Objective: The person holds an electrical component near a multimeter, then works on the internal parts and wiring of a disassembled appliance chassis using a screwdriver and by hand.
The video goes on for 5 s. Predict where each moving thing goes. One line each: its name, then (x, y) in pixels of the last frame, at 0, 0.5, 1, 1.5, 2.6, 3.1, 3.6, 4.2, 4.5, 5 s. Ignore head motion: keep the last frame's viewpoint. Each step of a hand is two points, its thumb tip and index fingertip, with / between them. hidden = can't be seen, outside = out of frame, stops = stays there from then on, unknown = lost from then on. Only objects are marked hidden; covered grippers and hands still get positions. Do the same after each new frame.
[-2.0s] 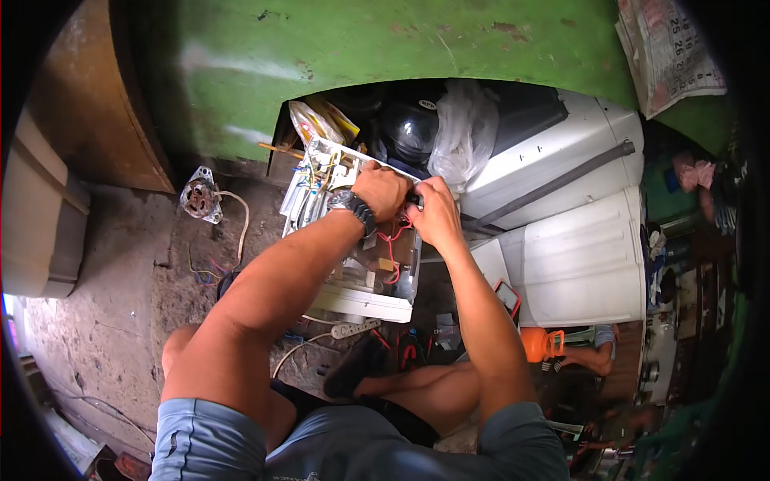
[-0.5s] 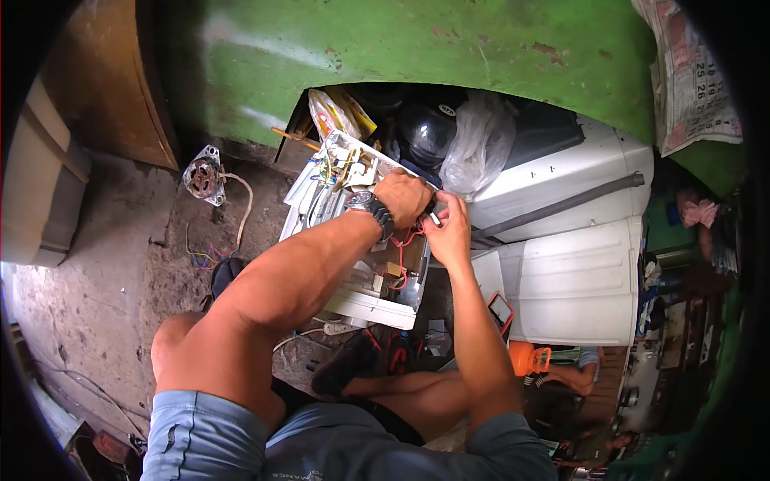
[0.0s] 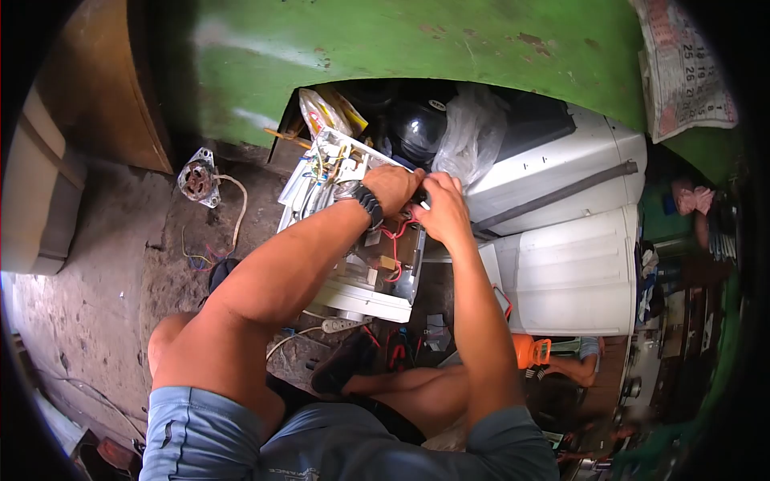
right hand: (418, 202)/(426, 179) (416, 208)/(421, 187) (416, 205)/(422, 188) (417, 203)/(425, 187) (415, 213)/(430, 188) (419, 203)/(427, 182) (420, 205)/(423, 186) (422, 204)/(427, 187) (431, 209)/(431, 194) (421, 212)/(427, 188)

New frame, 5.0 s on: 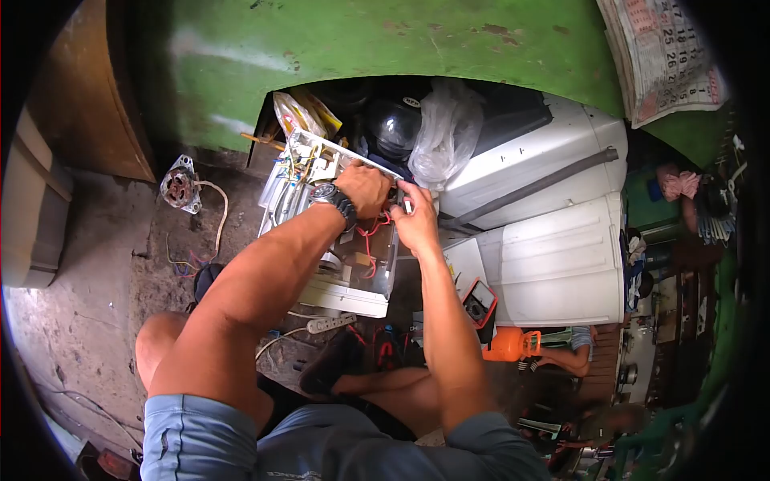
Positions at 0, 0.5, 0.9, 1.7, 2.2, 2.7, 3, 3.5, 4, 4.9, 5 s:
small black electrical component: (395, 196) (393, 196) (396, 196) (392, 190) (391, 190) (393, 191) (395, 194) (393, 194) (390, 185) stops
left hand: (381, 202)/(383, 184) (382, 202)/(381, 182) (385, 202)/(383, 182) (375, 196)/(383, 169) (375, 195)/(378, 173) (374, 205)/(381, 180) (376, 203)/(381, 180) (372, 211)/(385, 181) (372, 197)/(384, 172) (373, 197)/(375, 169) (371, 196)/(375, 171)
right hand: (394, 208)/(400, 183) (393, 208)/(402, 185) (394, 208)/(403, 183) (389, 203)/(397, 183) (391, 201)/(394, 184) (390, 204)/(399, 181) (392, 205)/(399, 182) (391, 203)/(399, 180) (388, 198)/(394, 174) stops

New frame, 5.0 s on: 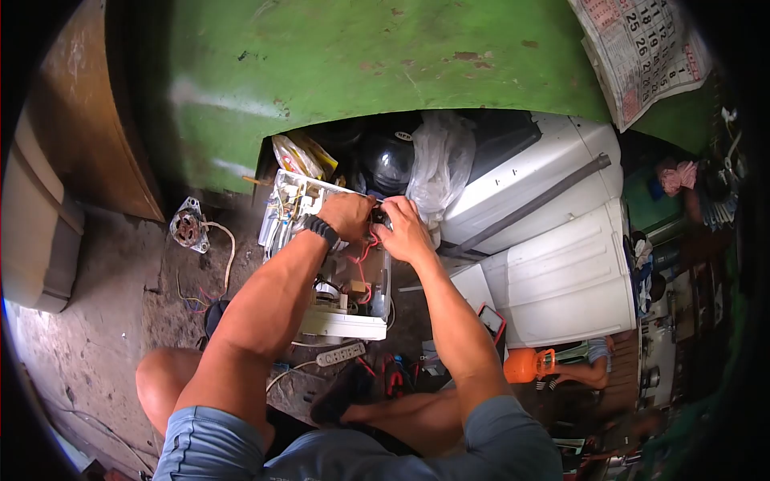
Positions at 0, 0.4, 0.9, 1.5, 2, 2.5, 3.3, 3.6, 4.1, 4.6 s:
blue-handled screwdriver: (273, 361) (273, 361) (273, 361) (273, 361) (273, 361) (304, 390) (398, 362) (402, 368) (467, 358) (411, 265)
right hand: (378, 228)/(384, 207) (377, 224)/(384, 205) (376, 224)/(384, 206) (427, 290)/(432, 294) (267, 376)/(279, 357) (300, 375)/(301, 379) (407, 361)/(400, 366) (409, 362)/(403, 369) (471, 371)/(472, 353) (430, 282)/(422, 258)

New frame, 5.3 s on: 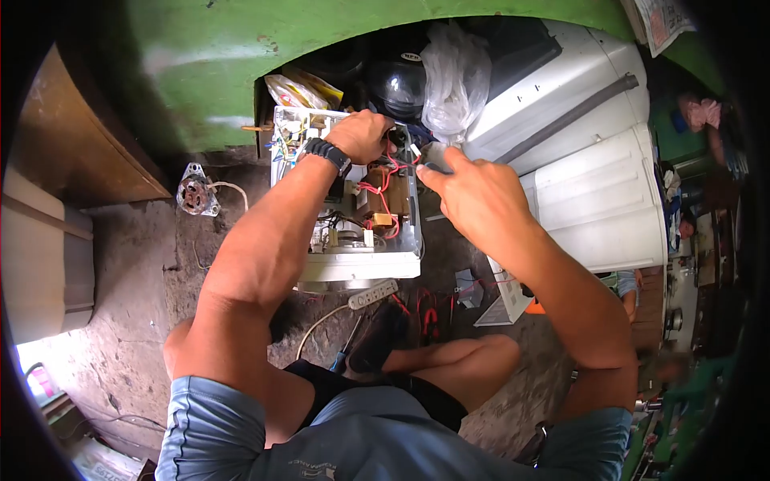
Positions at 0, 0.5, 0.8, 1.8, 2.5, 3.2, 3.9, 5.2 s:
blue-handled screwdriver: (421, 170) (427, 164) (418, 179) (424, 180) (485, 197) (449, 172) (455, 184) (436, 148)
right hand: (451, 196)/(430, 172) (436, 187)/(423, 172) (434, 199)/(422, 185) (429, 199)/(423, 184) (464, 223)/(461, 200) (405, 201)/(423, 180) (417, 210)/(431, 186) (443, 163)/(440, 159)

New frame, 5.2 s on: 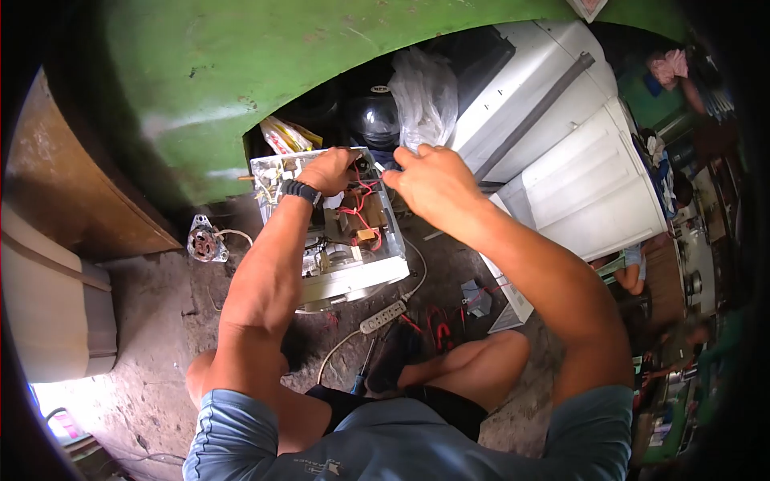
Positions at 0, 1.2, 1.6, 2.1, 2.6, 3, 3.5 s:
blue-handled screwdriver: (387, 172) (391, 174) (390, 180) (384, 172) (385, 173) (393, 185) (413, 110)
left hand: (353, 176)/(355, 165) (353, 179)/(357, 148) (351, 174)/(356, 160) (356, 177)/(363, 154) (355, 175)/(361, 152) (353, 176)/(358, 151) (349, 172)/(346, 156)
right hand: (404, 183)/(403, 180) (406, 190)/(408, 185) (406, 193)/(407, 187) (398, 188)/(399, 183) (404, 180)/(401, 178) (420, 195)/(411, 184) (431, 113)/(417, 93)

